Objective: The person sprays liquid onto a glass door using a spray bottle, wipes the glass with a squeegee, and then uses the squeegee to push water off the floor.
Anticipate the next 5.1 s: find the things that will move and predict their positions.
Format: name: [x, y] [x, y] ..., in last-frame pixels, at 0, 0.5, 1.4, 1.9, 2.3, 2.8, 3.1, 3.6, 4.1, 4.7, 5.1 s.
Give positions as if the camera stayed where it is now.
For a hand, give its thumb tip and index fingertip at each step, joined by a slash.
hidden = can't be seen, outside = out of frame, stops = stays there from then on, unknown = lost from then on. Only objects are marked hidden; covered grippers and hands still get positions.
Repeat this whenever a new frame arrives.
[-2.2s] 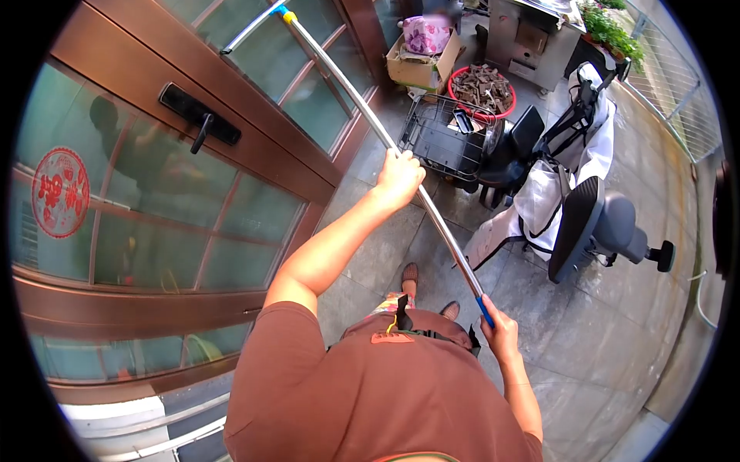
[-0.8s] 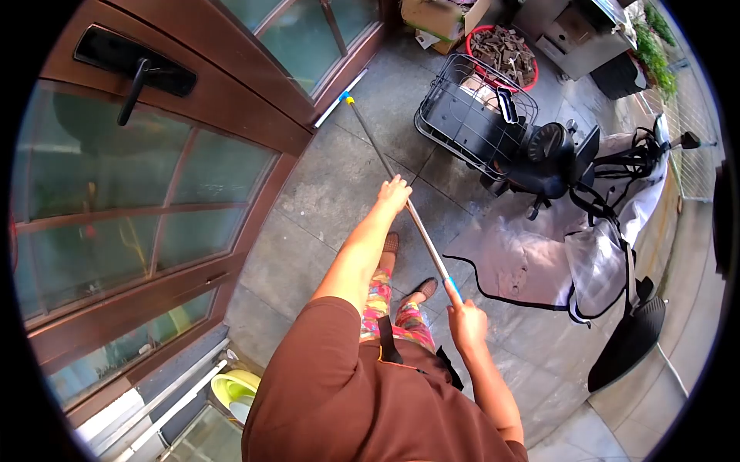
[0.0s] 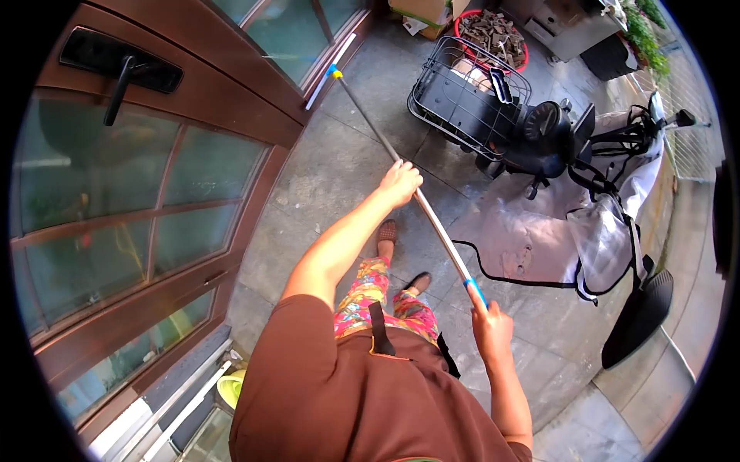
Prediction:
long-handled metal squeegee with blue grip: [393, 155] [350, 271] [324, 335] [313, 362] [318, 383] [330, 380] [329, 377] [319, 410] [336, 395] [308, 407] [285, 429]
left hand: [413, 188]/[413, 187] [378, 279]/[377, 277] [358, 342]/[355, 339] [355, 375]/[353, 373] [364, 417]/[359, 412] [360, 378]/[356, 376] [353, 370]/[354, 369] [361, 423]/[357, 426] [366, 390]/[364, 389] [344, 426]/[342, 426] outside
right hand: [479, 310]/[471, 287] [467, 364]/[455, 350] [428, 421]/[420, 410] [420, 453]/[412, 447] outside [419, 444]/[414, 440] [413, 437]/[410, 431] [427, 449]/[424, 447] [423, 448]/[418, 444] outside/[409, 458] [395, 460]/[393, 460]

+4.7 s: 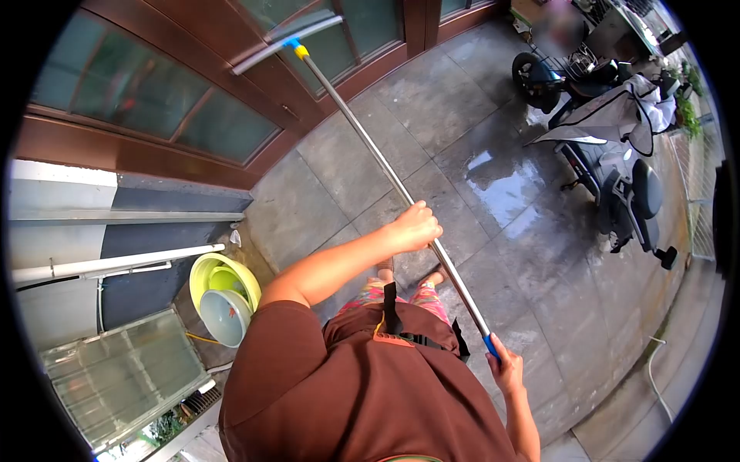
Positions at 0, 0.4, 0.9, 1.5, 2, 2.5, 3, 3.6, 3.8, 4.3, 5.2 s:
long-handled metal squeegee with blue grip: [397, 182] [403, 123] [404, 166] [439, 122] [423, 168] [408, 172] [429, 190] [422, 159] [388, 151] [309, 207] [318, 258]
left hand: [426, 239]/[425, 237] [437, 194]/[430, 195] [416, 208]/[418, 205] [465, 184]/[462, 180] [435, 205]/[438, 202] [423, 209]/[426, 203] [448, 232]/[450, 229] [441, 191]/[442, 192] [410, 181]/[412, 180] [348, 219]/[342, 221] [362, 253]/[359, 252]
right hand: [489, 357]/[493, 335] [476, 334]/[484, 319] [454, 323]/[461, 301] [483, 315]/[494, 296] [482, 311]/[487, 287] [450, 270]/[454, 245] [481, 316]/[486, 295] [470, 274]/[478, 247] [445, 253]/[448, 223] [402, 252]/[386, 232] [428, 267]/[403, 253]

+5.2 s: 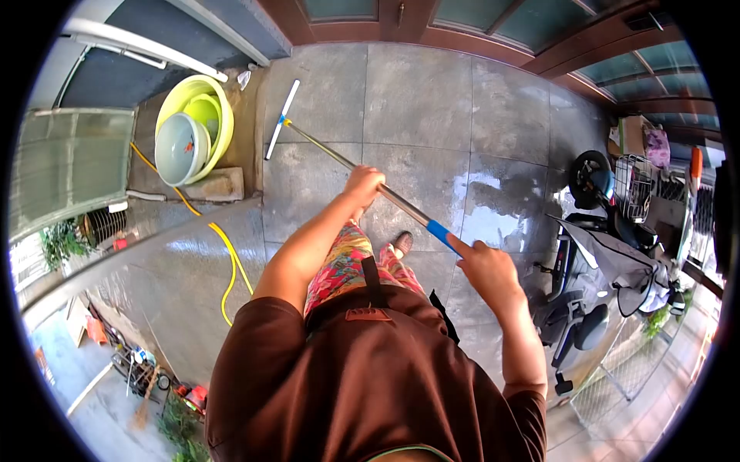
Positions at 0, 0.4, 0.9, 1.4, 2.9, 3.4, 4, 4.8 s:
long-handled metal squeegee with blue grip: [349, 165] [469, 244] [364, 264] [415, 335] [294, 404] [270, 439] [349, 448] outside
left hand: [382, 189]/[380, 187] [501, 275]/[500, 270] [389, 267]/[392, 263] [446, 348]/[447, 346] [302, 392]/[293, 381] [285, 416]/[266, 418] [342, 425]/[342, 424] [333, 452]/[333, 451]
right hand: [466, 265]/[458, 236] [558, 375]/[563, 352] [450, 357]/[446, 338] [477, 437]/[480, 422] [350, 427]/[341, 420] outside [311, 458]/[312, 458] outside

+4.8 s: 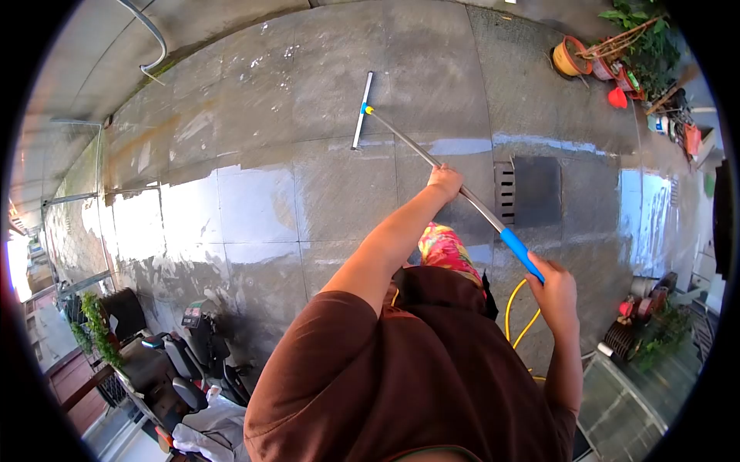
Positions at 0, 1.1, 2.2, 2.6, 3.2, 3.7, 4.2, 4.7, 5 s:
long-handled metal squeegee with blue grip: [432, 162] [390, 13] outside outside outside [508, 14] [445, 9] [481, 25] [429, 11]
left hand: [455, 189]/[454, 181] [429, 37]/[430, 35] [361, 12]/[363, 11] [400, 11]/[401, 13] [448, 25]/[450, 22] [534, 44]/[536, 43] [462, 44]/[463, 41] [520, 48]/[521, 50] [466, 27]/[468, 29]
right hand: [531, 279]/[535, 255] outside outside outside [527, 1]/outside [610, 32]/[605, 29] [543, 11]/[536, 8] [606, 21]/[600, 20] outside

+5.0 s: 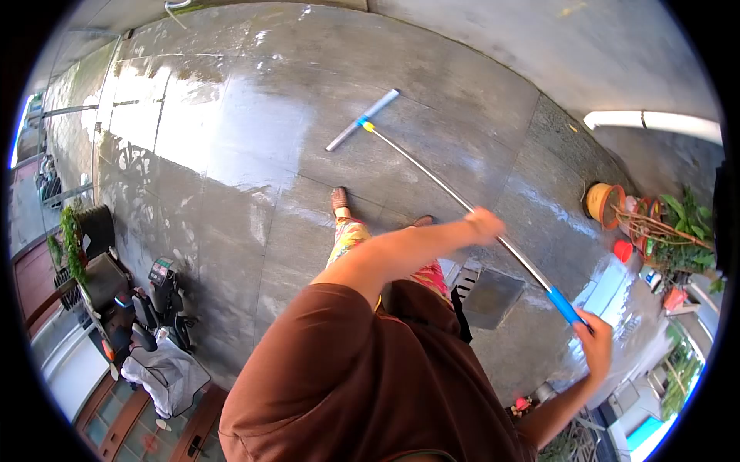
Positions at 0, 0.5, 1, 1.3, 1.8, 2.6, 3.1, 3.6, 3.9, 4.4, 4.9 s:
long-handled metal squeegee with blue grip: [462, 203] [240, 100] [247, 85] [192, 57] [295, 7] [172, 35] [177, 30] [151, 85] [169, 118] [153, 78] [135, 73]
left hand: [489, 239]/[491, 236] [278, 120]/[271, 106] [302, 102]/[304, 101] [220, 74]/[222, 70] [331, 19]/[338, 19] [198, 50]/[199, 51] [196, 38]/[204, 34] [175, 106]/[178, 105] [185, 160]/[191, 155] [174, 99]/[177, 98] [150, 90]/[152, 88]
right hand: [575, 327]/[578, 311] [293, 174]/[295, 145] [280, 122]/[291, 94] [218, 65]/[220, 55] outside [169, 31]/[178, 23] [151, 12]/[165, 6] [136, 113]/[145, 98] [111, 213]/[126, 194] [131, 135]/[140, 121] [109, 123]/[116, 110]

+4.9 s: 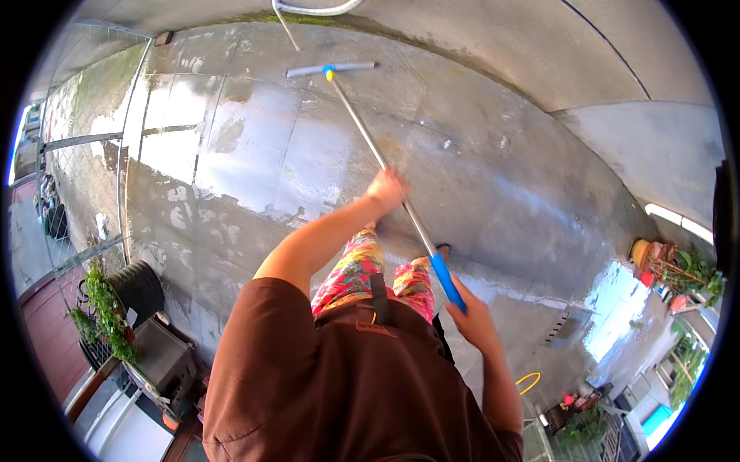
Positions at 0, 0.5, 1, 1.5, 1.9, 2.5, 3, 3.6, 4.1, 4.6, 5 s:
long-handled metal squeegee with blue grip: [380, 159] [303, 124] [335, 253] [277, 223] [264, 248] [201, 196] [186, 111] [254, 264] [349, 307] [430, 329] [475, 342]
left hand: [398, 194]/[398, 190] [325, 145]/[329, 140] [362, 282]/[365, 279] [304, 246]/[305, 242] [292, 281]/[296, 280] [228, 230]/[235, 226] [208, 128]/[210, 113] [271, 310]/[280, 307] [345, 322]/[352, 321] [412, 318]/[422, 319] [452, 331]/[469, 333]
right hand: [449, 304]/[456, 276] [352, 237]/[357, 210] [409, 393]/[414, 366] [323, 354]/[327, 334] [305, 390]/[314, 369] [213, 317]/[223, 298] [187, 184]/[195, 168] [230, 405]/[243, 398] [296, 408]/[313, 404] [382, 416]/[396, 409] [435, 435]/[448, 429]

